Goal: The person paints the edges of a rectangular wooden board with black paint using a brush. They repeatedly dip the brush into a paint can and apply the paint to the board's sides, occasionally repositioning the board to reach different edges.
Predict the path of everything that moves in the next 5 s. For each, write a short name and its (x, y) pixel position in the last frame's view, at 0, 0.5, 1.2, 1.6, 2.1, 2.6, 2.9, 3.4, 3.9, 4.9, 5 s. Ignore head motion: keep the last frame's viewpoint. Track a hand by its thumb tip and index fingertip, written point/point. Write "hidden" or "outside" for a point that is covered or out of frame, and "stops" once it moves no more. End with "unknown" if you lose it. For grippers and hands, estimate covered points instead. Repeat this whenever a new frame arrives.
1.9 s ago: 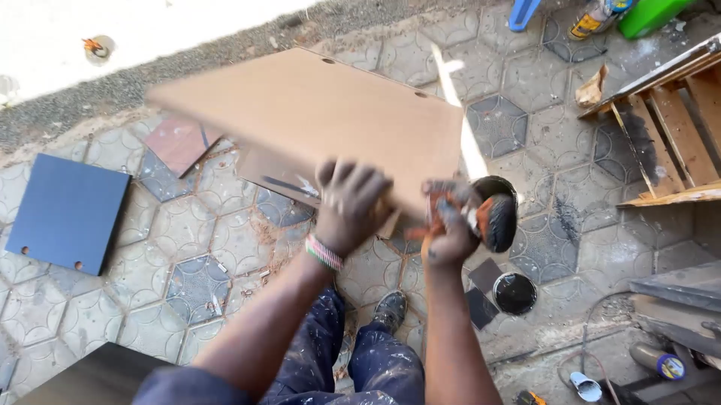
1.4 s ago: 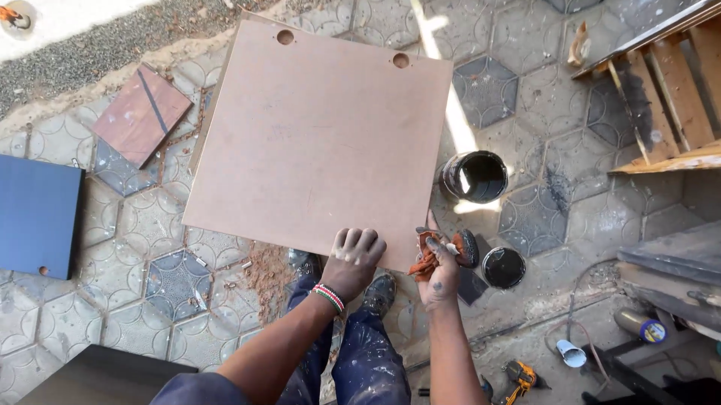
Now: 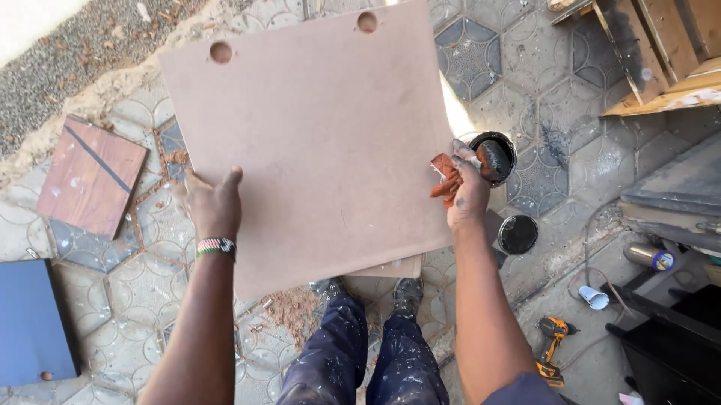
wooden board with two hinge holes: (321, 146) (352, 163) (455, 146) stops
paint brush with orange rag: (471, 169) (507, 162) (516, 178) (486, 158) (481, 157) (483, 168) (479, 158) (481, 167) (483, 172) (531, 148) (541, 157)
left hand: (239, 168)/(191, 172) (277, 200)/(235, 214) (552, 208)/(544, 191) (503, 186)/(488, 172) (490, 189)/(476, 181) (475, 185)/(459, 178) (472, 190)/(458, 184) (469, 188)/(457, 184) (467, 187)/(456, 187) (482, 168)/(463, 167) (491, 171)/(473, 172)
right hand: (451, 158)/(450, 161) (487, 159)/(485, 147) (524, 173)/(529, 175) (483, 161)/(484, 157) (476, 156)/(476, 161) (486, 162)/(482, 161) (483, 159)/(483, 155) (483, 160)/(482, 164) (484, 167)/(483, 169) (529, 146)/(517, 143) (542, 155)/(536, 154)

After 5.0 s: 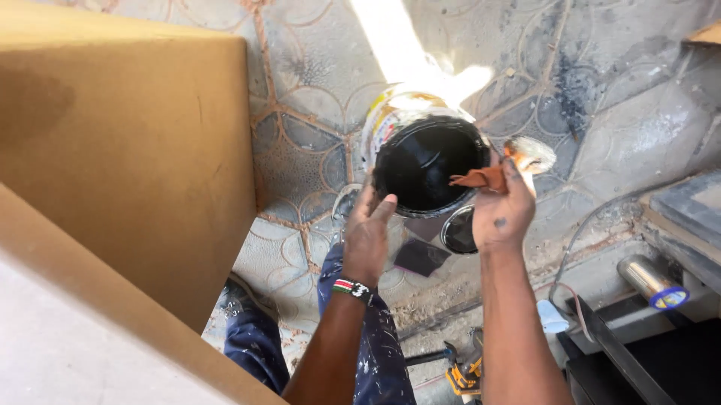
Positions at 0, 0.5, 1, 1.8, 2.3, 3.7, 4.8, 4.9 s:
paint brush with orange rag: (509, 165) (526, 173) (521, 182) (439, 148) (439, 145) (430, 170) (435, 196) (453, 209)
can of black paint: (426, 154) (446, 154) (440, 175) (449, 157) stops
left hand: (391, 197)/(372, 176) (410, 192)/(394, 165) (401, 223)/(385, 194) (396, 222)/(401, 241) (393, 227)/(391, 212) (396, 217)/(380, 190) (411, 250)/(398, 214) (436, 282)/(431, 251)
right hand: (512, 162)/(500, 157) (526, 173)/(514, 170) (524, 177)/(510, 190) (431, 159)/(434, 150) (443, 147)/(436, 139) (441, 161)/(439, 165) (442, 176)/(434, 180) (458, 189)/(448, 193)

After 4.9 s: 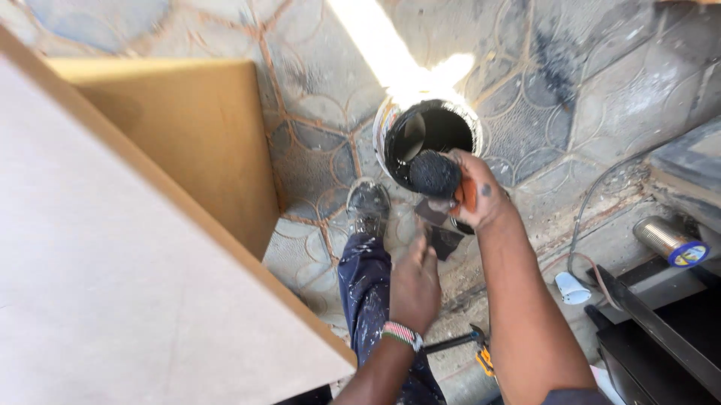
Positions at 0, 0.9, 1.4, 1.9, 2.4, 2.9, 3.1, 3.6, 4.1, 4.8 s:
wooden board with two hinge holes: (118, 270) (104, 252) (93, 278) (86, 281) (88, 274) (88, 272) (86, 274) (91, 272) (43, 234) outside
paint brush with orange rag: (442, 179) (315, 213) outside outside (283, 258) outside outside outside (257, 223) (356, 347)
left hand: (434, 245)/(429, 221) outside outside outside outside outside outside outside (68, 197)/outside (67, 202)/outside
right hand: (443, 161)/(436, 166) (312, 211)/(313, 166) outside outside (283, 237)/(295, 255) outside outside unknown

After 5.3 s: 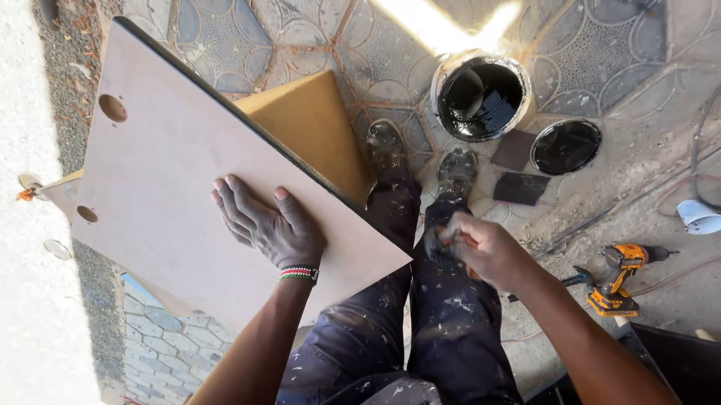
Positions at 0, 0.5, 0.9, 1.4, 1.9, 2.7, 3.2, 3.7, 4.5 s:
wooden board with two hinge holes: (208, 197) (210, 206) (198, 215) (185, 215) (183, 226) (184, 217) (180, 207) (179, 201) (184, 192)
paint brush with orange rag: (446, 244) (409, 225) (388, 208) outside (404, 242) (187, 56) (191, 16) (314, 154) (397, 205)
left hand: (282, 192)/(231, 177) (286, 192)/(232, 178) (242, 161)/(231, 176) (243, 163)/(243, 176) (236, 158)/(231, 174) (248, 163)/(236, 181) stops
right hand: (448, 243)/(447, 248) (385, 218)/(381, 207) (395, 205)/(389, 200) (111, 1)/(109, 7) (412, 248)/(424, 251) (177, 38)/(183, 47) outside/(186, 17) (288, 140)/(298, 146) (370, 194)/(372, 201)

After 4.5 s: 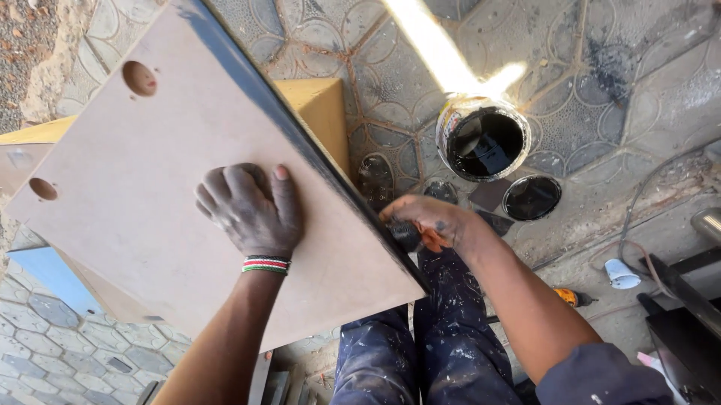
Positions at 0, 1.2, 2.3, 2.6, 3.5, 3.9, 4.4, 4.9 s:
wooden board with two hinge holes: (203, 186) (190, 219) (201, 202) (207, 211) (217, 201) (206, 191) (203, 181) (215, 195)
paint brush with orange rag: (410, 233) outside (455, 294) (425, 261) outside (377, 169) (462, 299) (469, 296)
left hand: (280, 170)/(256, 185) (290, 167)/(268, 181) (280, 155)/(261, 176) (271, 161)/(250, 184) (287, 166)/(262, 180) (279, 161)/(255, 176) (310, 180)/(264, 176) (390, 265)/(377, 253)
right hand: (388, 218)/(382, 224) outside (456, 300)/(454, 287) (430, 257)/(427, 248) outside (358, 146)/(356, 148) (471, 288)/(449, 271) (481, 284)/(458, 254)

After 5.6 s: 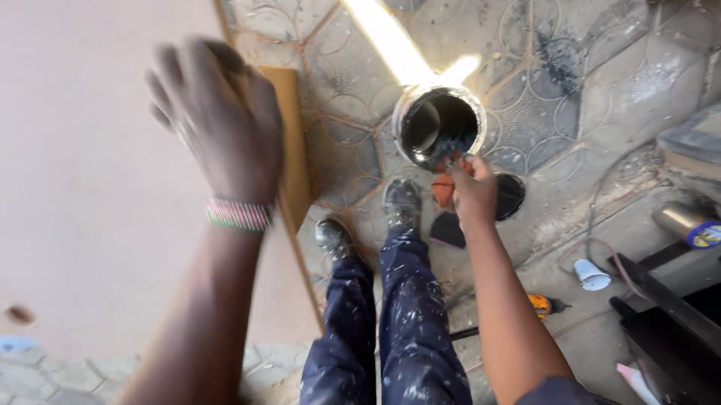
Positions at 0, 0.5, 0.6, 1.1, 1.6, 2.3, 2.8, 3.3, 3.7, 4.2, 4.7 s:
wooden board with two hinge holes: (107, 180) (107, 180) (107, 180) (107, 180) (107, 180) (89, 170) (79, 155) (84, 161) (85, 162) (68, 158) (54, 171)
paint brush with orange rag: (447, 171) (430, 124) (431, 121) (435, 138) (434, 151) (312, 198) (306, 223) (292, 179) outside (319, 282) (219, 58)
left hand: (249, 80)/(234, 71) (436, 212)/(426, 203) (430, 209)/(420, 201) (409, 195)/(401, 189) (401, 200)/(387, 194) (138, 120)/(43, 107) (168, 125)/(50, 106) (166, 131)/(55, 112) (181, 136)/(59, 106) (176, 130)/(62, 103) (181, 139)/(68, 116)
right hand: (453, 168)/(453, 163) (438, 124)/(434, 125) (438, 126)/(436, 126) (437, 130)/(438, 134) (436, 139)/(440, 143) (311, 190)/(319, 184) (303, 220)/(312, 214) (294, 161)/(285, 148) outside (331, 270)/(326, 274) (236, 52)/(249, 76)

